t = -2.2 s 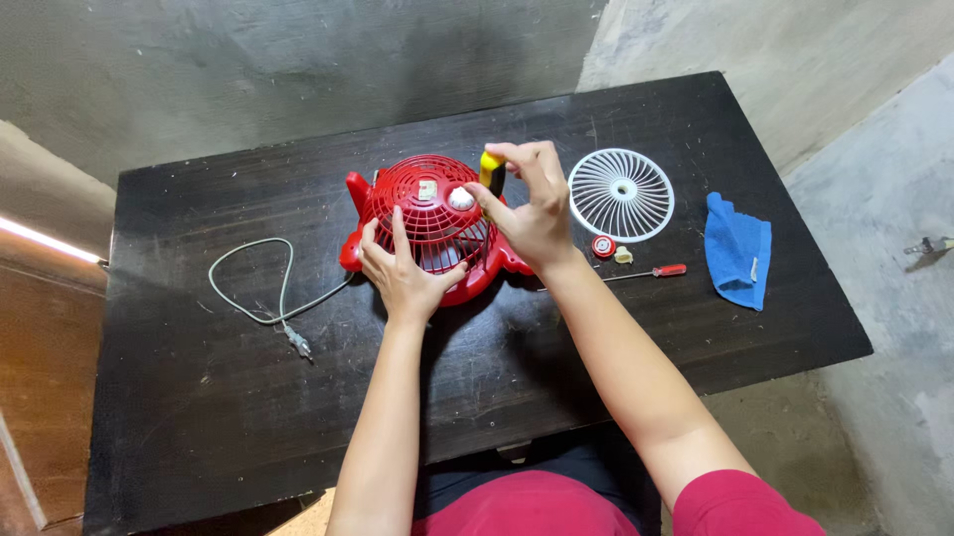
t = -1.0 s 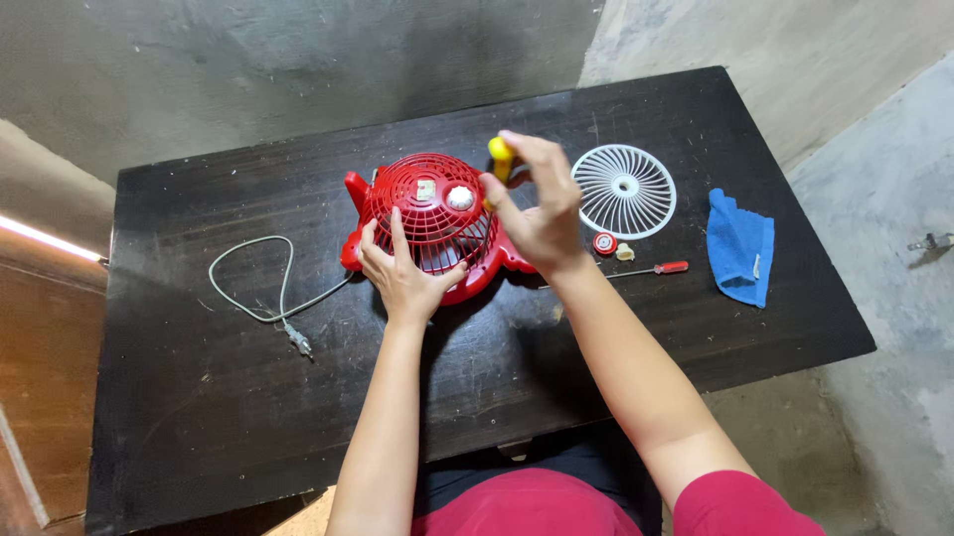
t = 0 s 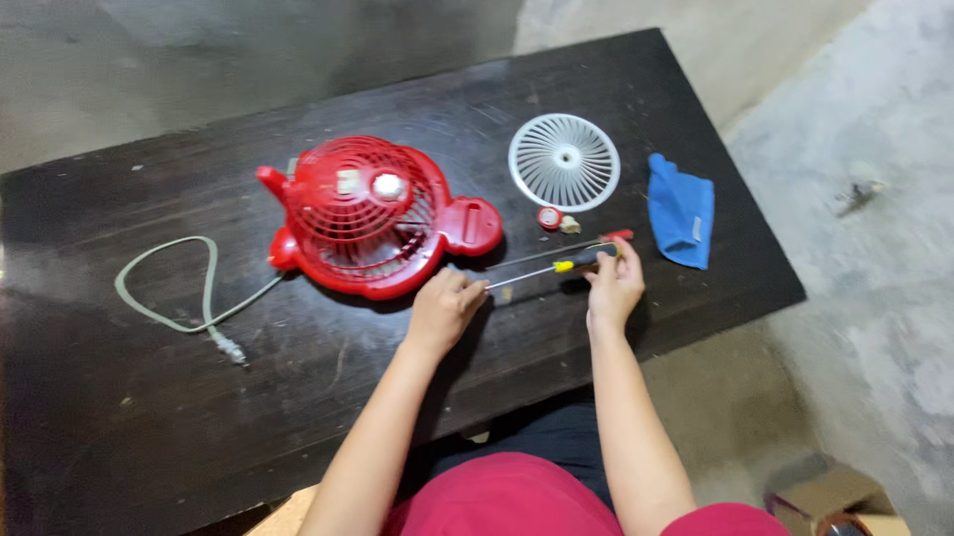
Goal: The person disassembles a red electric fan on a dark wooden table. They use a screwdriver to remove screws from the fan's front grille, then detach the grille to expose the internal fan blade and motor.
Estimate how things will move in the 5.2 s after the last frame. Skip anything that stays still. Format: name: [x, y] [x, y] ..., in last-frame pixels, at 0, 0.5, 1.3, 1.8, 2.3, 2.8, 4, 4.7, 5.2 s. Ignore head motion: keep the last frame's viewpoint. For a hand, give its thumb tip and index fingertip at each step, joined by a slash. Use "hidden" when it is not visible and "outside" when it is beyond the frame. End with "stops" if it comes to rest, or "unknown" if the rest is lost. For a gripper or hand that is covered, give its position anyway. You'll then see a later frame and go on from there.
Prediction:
yellow and black screwdriver: [558, 268] [558, 279] [564, 280] [561, 279] [552, 290] stops
red-handled screwdriver: [558, 252] [558, 252] [558, 252] [562, 255] [565, 229] [473, 203] [453, 201] [441, 182] [434, 168]
left hand: [484, 295]/[483, 286] [489, 301]/[482, 294] [520, 262]/[523, 248] [508, 265]/[509, 259] [492, 261]/[488, 252] [380, 278]/[288, 238] [390, 275]/[299, 233] stops
right hand: [602, 254]/[615, 238] [584, 261]/[606, 257] [582, 267]/[607, 255] [586, 262]/[611, 250] [575, 218]/[617, 194] [460, 191]/[500, 139] [411, 203]/[435, 156] [401, 181]/[419, 142] [417, 156]/[411, 122]

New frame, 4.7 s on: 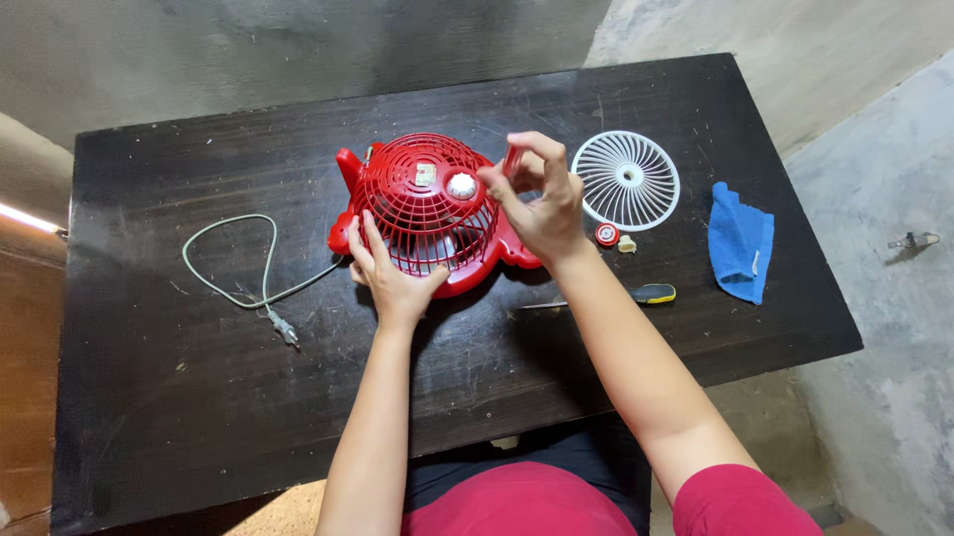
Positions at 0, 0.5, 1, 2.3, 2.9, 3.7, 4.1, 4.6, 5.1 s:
red-handled screwdriver: [505, 179] [499, 165] [504, 169] [504, 164] [505, 159] [501, 154] [507, 164] [511, 161] [497, 168]
right hand: [485, 173]/[514, 136] [505, 150]/[507, 115] [486, 163]/[510, 137] [503, 156]/[505, 126] [501, 157]/[512, 125] [496, 153]/[508, 121] [493, 150]/[518, 133] [493, 156]/[517, 131] [510, 165]/[500, 121]

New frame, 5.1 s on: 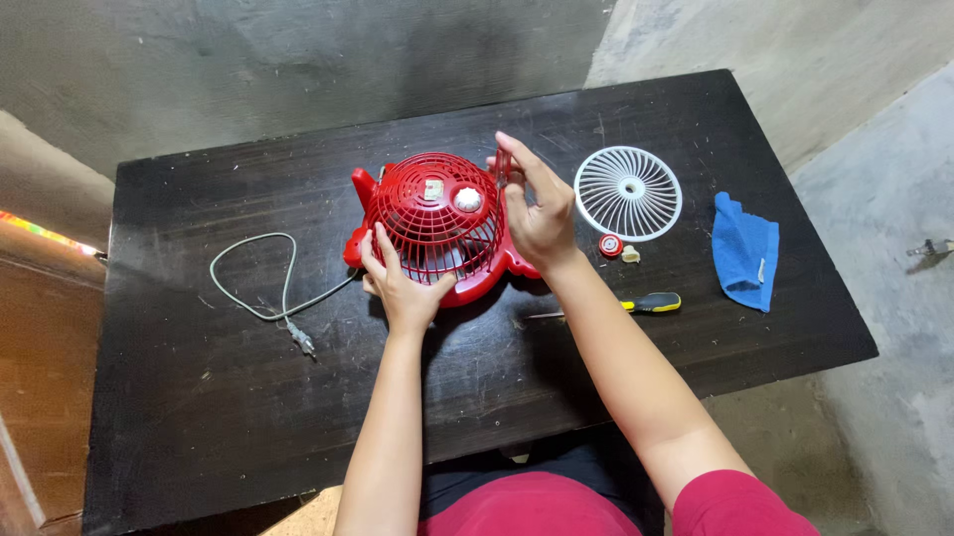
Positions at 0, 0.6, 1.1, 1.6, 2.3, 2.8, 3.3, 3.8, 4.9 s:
red-handled screwdriver: [501, 179] [520, 184] [514, 173] [510, 171] [510, 166] [519, 176] [508, 174] [502, 180] [505, 182]
right hand: [513, 176]/[502, 135] [491, 173]/[521, 152] [512, 168]/[520, 141] [503, 169]/[511, 130] [503, 166]/[513, 125] [505, 174]/[523, 144] [501, 177]/[511, 141] [504, 183]/[503, 142] [511, 185]/[507, 144]

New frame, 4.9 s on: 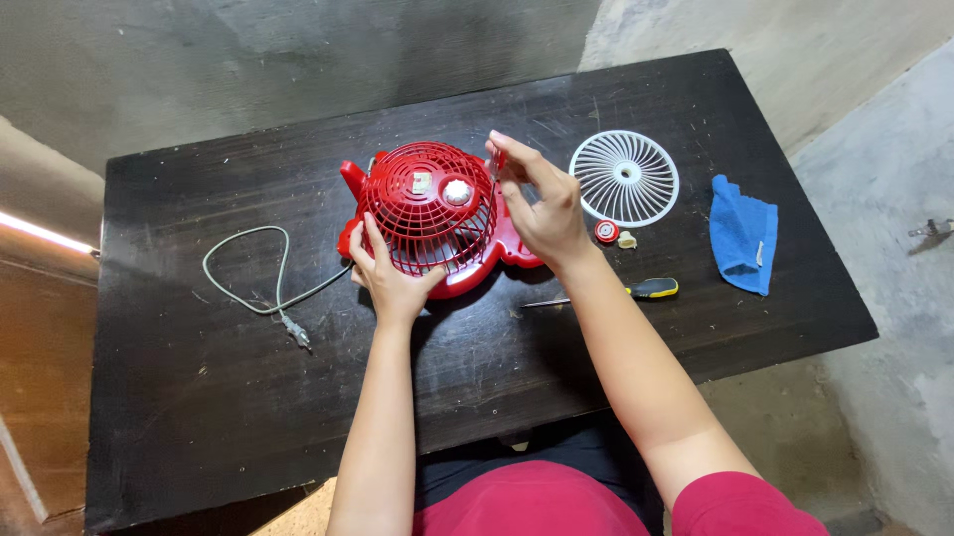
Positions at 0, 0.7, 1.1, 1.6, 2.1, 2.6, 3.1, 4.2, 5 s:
red-handled screwdriver: [495, 171] [478, 185] [485, 182] [486, 180] [491, 175] [503, 174] [495, 177] [503, 177] [482, 178]
right hand: [501, 174]/[495, 132] [478, 190]/[474, 151] [472, 187]/[475, 154] [494, 189]/[488, 154] [484, 178]/[487, 149] [493, 175]/[505, 149] [495, 181]/[493, 150] [490, 172]/[505, 154] [472, 181]/[471, 147]

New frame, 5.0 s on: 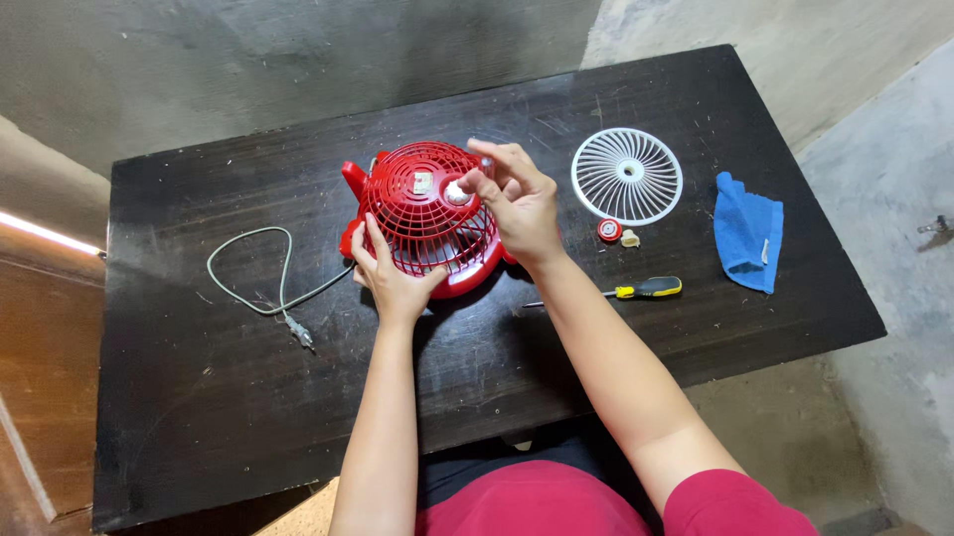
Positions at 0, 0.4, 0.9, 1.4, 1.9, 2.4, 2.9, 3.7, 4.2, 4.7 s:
left hand: [445, 270]/[364, 215] [445, 272]/[364, 216] [445, 272]/[364, 216] [446, 272]/[364, 217] [451, 276]/[395, 234] [474, 203]/[465, 167] [480, 189]/[480, 171] [462, 263]/[395, 226] [464, 263]/[398, 216] [461, 264]/[397, 218]
right hand: [474, 181]/[473, 147] [494, 159]/[474, 148] [518, 149]/[495, 170] [526, 139]/[493, 171] [511, 144]/[474, 176] [501, 150]/[488, 203] [509, 171]/[480, 166] [468, 189]/[486, 163] [488, 184]/[500, 149] [486, 176]/[496, 135]

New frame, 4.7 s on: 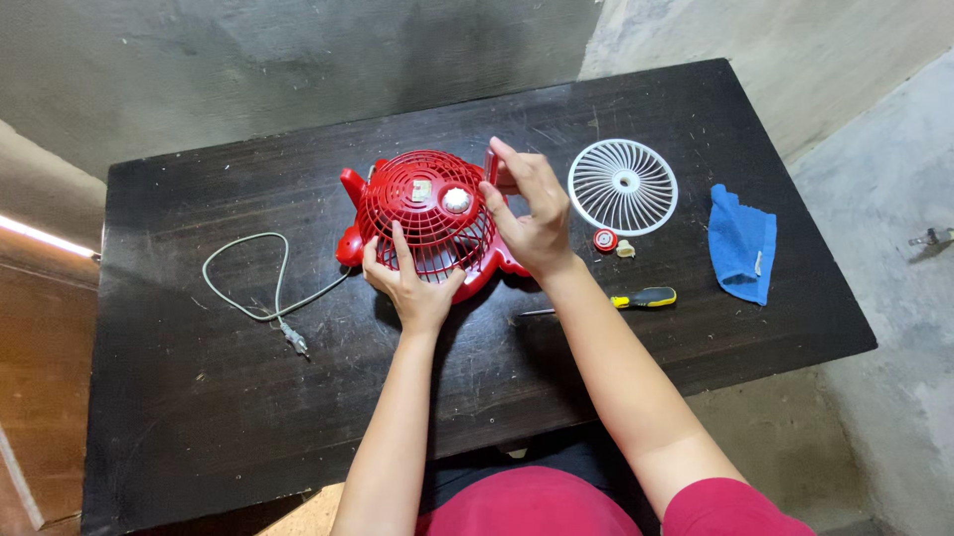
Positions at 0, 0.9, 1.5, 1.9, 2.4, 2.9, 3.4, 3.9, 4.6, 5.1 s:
red-handled screwdriver: [492, 179] [489, 180] [496, 186] [498, 183] [499, 184] [496, 193] [499, 182] [503, 188] stops
right hand: [484, 184]/[494, 144] [483, 181]/[485, 151] [478, 183]/[495, 160] [492, 183]/[493, 161] [481, 182]/[489, 151] [476, 187]/[493, 163] [493, 180]/[510, 140] [491, 183]/[504, 170] stops

